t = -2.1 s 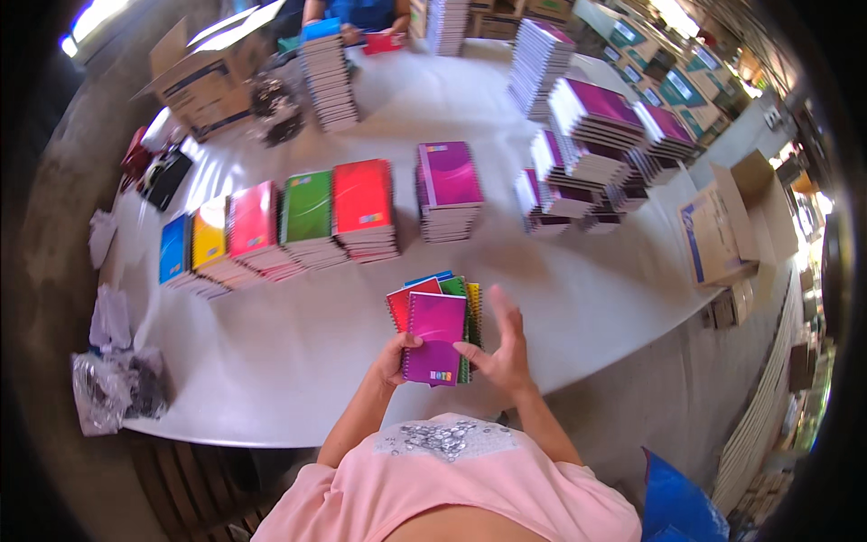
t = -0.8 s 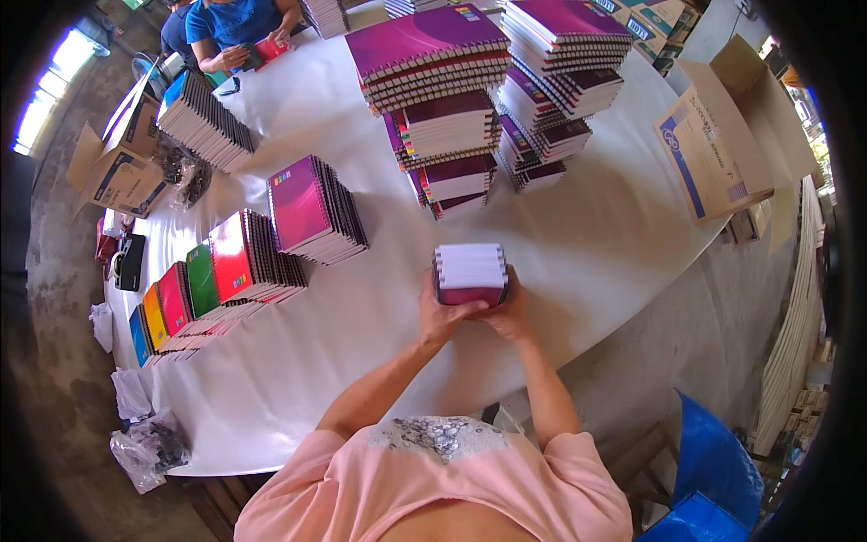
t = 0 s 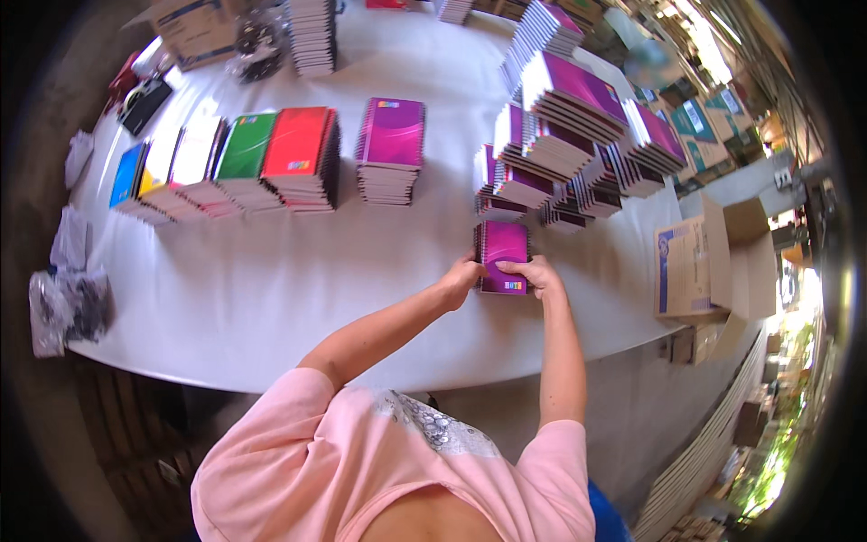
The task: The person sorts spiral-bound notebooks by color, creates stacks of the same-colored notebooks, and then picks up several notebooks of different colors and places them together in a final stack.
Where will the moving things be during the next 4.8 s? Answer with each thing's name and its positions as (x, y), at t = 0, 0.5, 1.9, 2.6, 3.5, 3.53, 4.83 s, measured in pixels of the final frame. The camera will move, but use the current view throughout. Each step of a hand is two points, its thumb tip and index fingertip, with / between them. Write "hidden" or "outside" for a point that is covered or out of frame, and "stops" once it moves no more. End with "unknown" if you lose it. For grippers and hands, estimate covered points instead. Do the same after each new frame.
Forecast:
bundle of assorted spiral notebooks: hidden hidden (121, 252) (146, 266) (174, 288) (174, 286) (213, 274)
left hand: (490, 273)/(490, 248) (366, 285)/(383, 268) (110, 264)/(128, 243) (136, 273)/(154, 257) (164, 303)/(181, 271) (164, 302)/(182, 271) (196, 285)/(213, 259)
right hand: (499, 266)/(504, 260) (504, 212)/(535, 195) (129, 259)/(108, 223) (178, 188)/(168, 174) (199, 274)/(164, 242) (201, 257)/(164, 219) (263, 170)/(263, 139)

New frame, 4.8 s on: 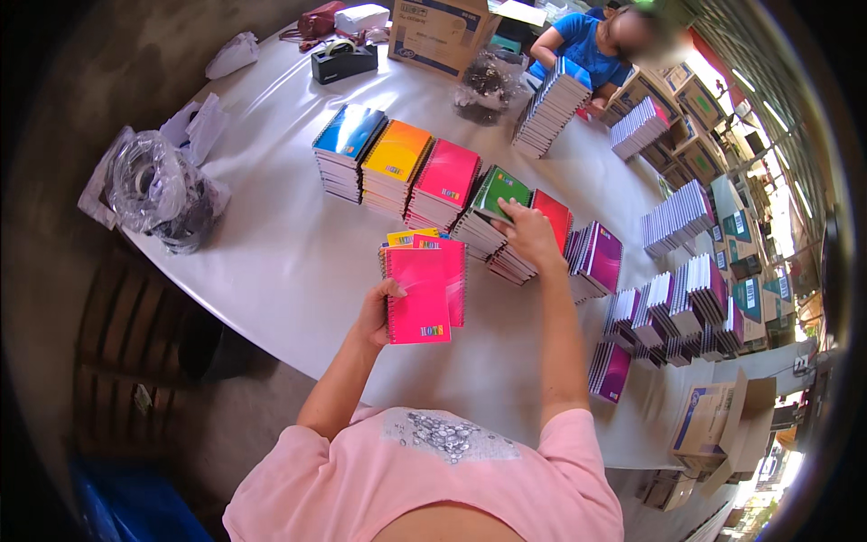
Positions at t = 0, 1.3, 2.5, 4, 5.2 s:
bundle of assorted spiral notebooks: (421, 290) (445, 360) (485, 342) (557, 368) (614, 391)
left hand: (399, 291)/(424, 276) (401, 361)/(445, 353) (446, 352)/(481, 338) (551, 391)/(552, 335) (616, 381)/(598, 350)
right hand: (495, 224)/(503, 197) (539, 259)/(541, 214) (591, 290)/(602, 259) (537, 390)/(574, 358) (626, 401)/(636, 392)

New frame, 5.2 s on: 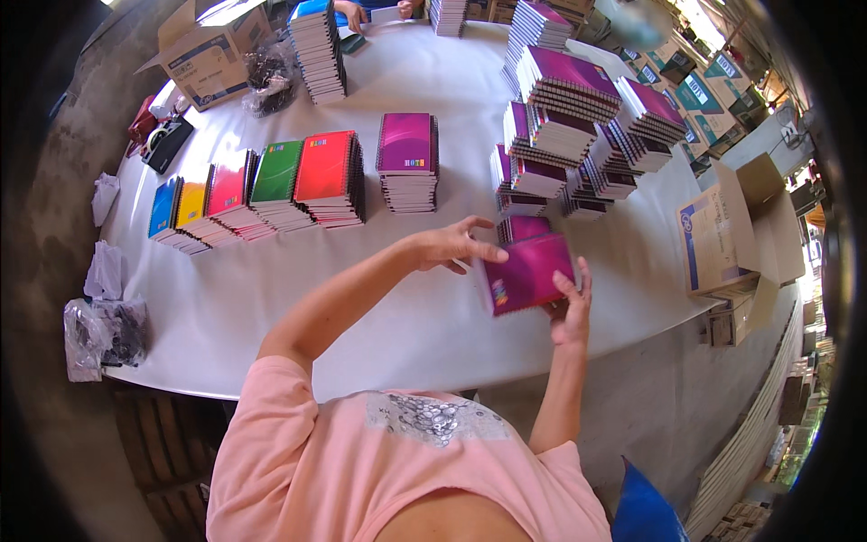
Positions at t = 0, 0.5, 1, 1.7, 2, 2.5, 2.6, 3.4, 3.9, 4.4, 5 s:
bundle of assorted spiral notebooks: (528, 272) (548, 238) (541, 240) stops
bundle of assorted spiral notebooks: hidden hidden hidden hidden (168, 207) (168, 294) (171, 293) (190, 301) (204, 296) (228, 293) (248, 293)
left hand: (504, 262)/(490, 234) (527, 232)/(488, 222) (477, 232)/(449, 235) (184, 362)/(190, 354) (168, 332)/(179, 321) (161, 304)/(173, 282) (163, 304)/(176, 283) (180, 302)/(189, 279) (192, 295)/(206, 276) (212, 301)/(227, 274) (222, 299)/(239, 272)
right hand: (554, 276)/(577, 257) (574, 242)/(594, 242) (599, 228)/(623, 230) (183, 228)/(170, 202) (172, 214)/(168, 198) (181, 251)/(163, 213) (217, 217)/(204, 185) (206, 302)/(173, 275) (255, 184)/(236, 168) (244, 326)/(206, 285) (293, 192)/(291, 165)

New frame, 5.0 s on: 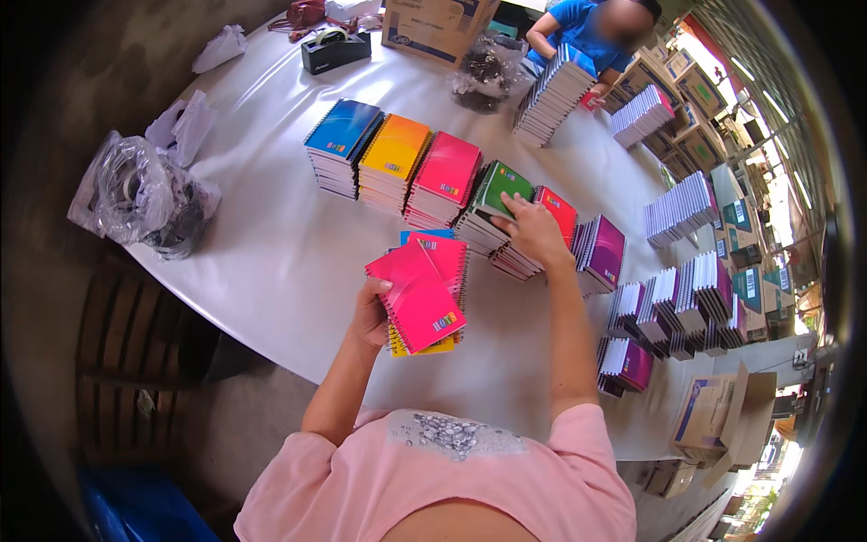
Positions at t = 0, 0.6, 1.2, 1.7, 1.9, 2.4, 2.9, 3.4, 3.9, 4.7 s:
bundle of assorted spiral notebooks: (421, 294) (426, 315) (441, 362) (431, 319) (455, 322) (497, 327) (552, 363) (573, 354) (556, 359) (657, 372)
left hand: (386, 281)/(415, 263) (396, 264)/(438, 274) (407, 354)/(446, 348) (399, 322)/(435, 310) (428, 323)/(459, 306) (473, 325)/(489, 313) (521, 379)/(542, 340) (565, 373)/(566, 307) (551, 384)/(551, 322) (655, 371)/(642, 356)
right hand: (497, 219)/(506, 192) (566, 250)/(551, 231) (513, 279)/(472, 263) (561, 280)/(566, 256) (506, 334)/(504, 308) (592, 299)/(605, 285) (556, 385)/(600, 341) (557, 378)/(595, 337) (541, 381)/(569, 347) (657, 382)/(659, 357)

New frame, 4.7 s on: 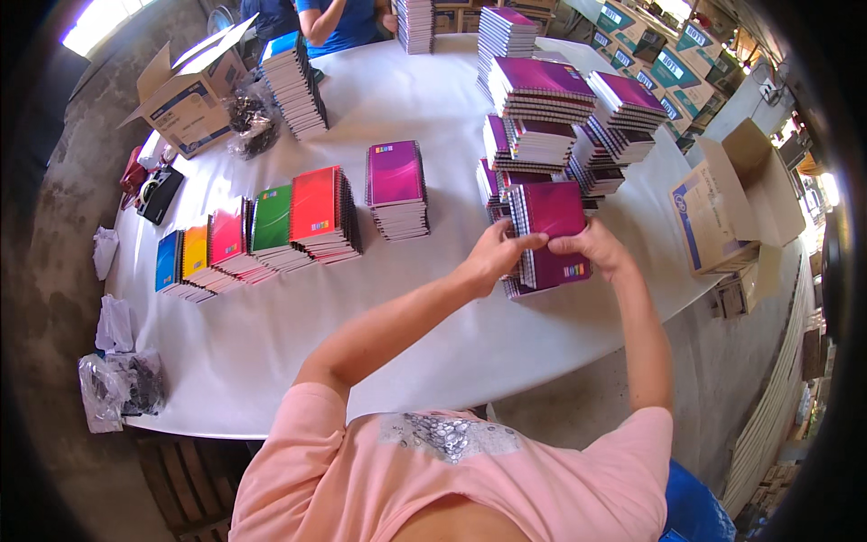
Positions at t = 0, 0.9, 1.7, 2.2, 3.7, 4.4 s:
bundle of assorted spiral notebooks: hidden hidden hidden (177, 258) (184, 344) (215, 344)
left hand: (541, 237)/(527, 229) (546, 226)/(522, 241) (247, 356)/(254, 342) (198, 383)/(205, 371) (169, 345)/(189, 332) (208, 355)/(220, 335)
right hand: (550, 249)/(547, 215) (547, 228)/(551, 222) (359, 193)/(362, 161) (193, 282)/(179, 258) (177, 267)/(155, 258) (249, 253)/(230, 227)

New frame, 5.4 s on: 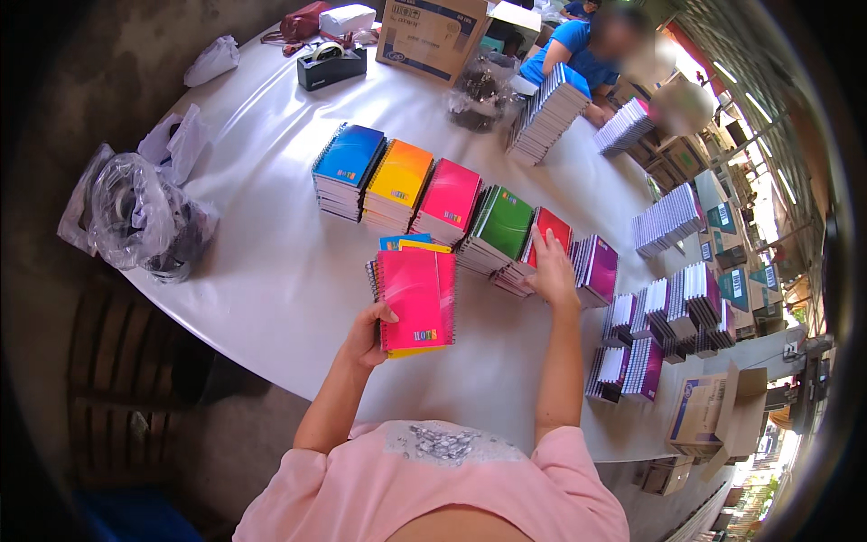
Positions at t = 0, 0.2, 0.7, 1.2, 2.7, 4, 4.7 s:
bundle of assorted spiral notebooks: (416, 295) (427, 301) (443, 316) (447, 308) (474, 339) (509, 380) (535, 369)
left hand: (393, 316)/(414, 296) (403, 320)/(424, 301) (419, 331)/(441, 310) (430, 323)/(446, 302) (447, 335)/(473, 319) (495, 394)/(510, 369) (529, 394)/(530, 324)
right hand: (529, 274)/(538, 225) (549, 270)/(541, 234) (543, 279)/(542, 244) (531, 310)/(533, 279) (586, 280)/(595, 253) (581, 369)/(591, 319) (518, 391)/(568, 348)

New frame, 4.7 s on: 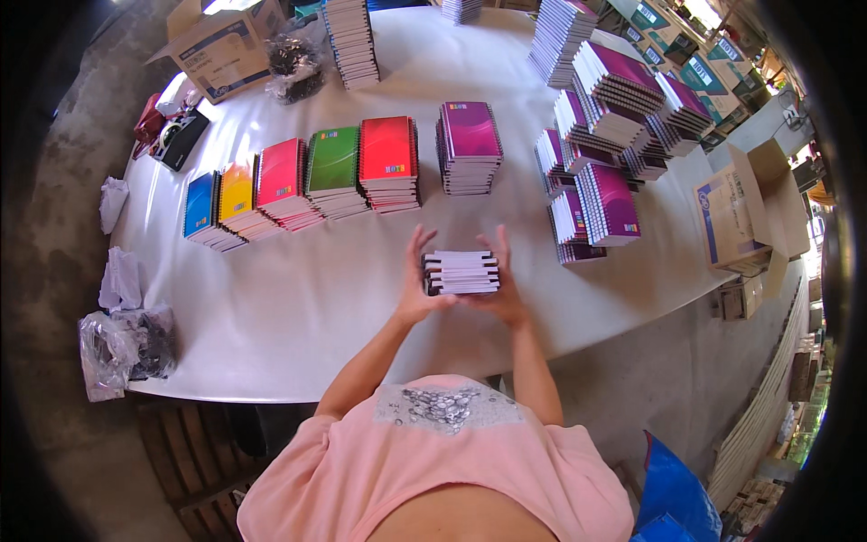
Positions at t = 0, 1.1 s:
bundle of assorted spiral notebooks: (461, 272) (515, 279)
left hand: (463, 303)/(430, 230) (525, 294)/(508, 249)
right hand: (456, 304)/(493, 229) (545, 279)/(568, 216)

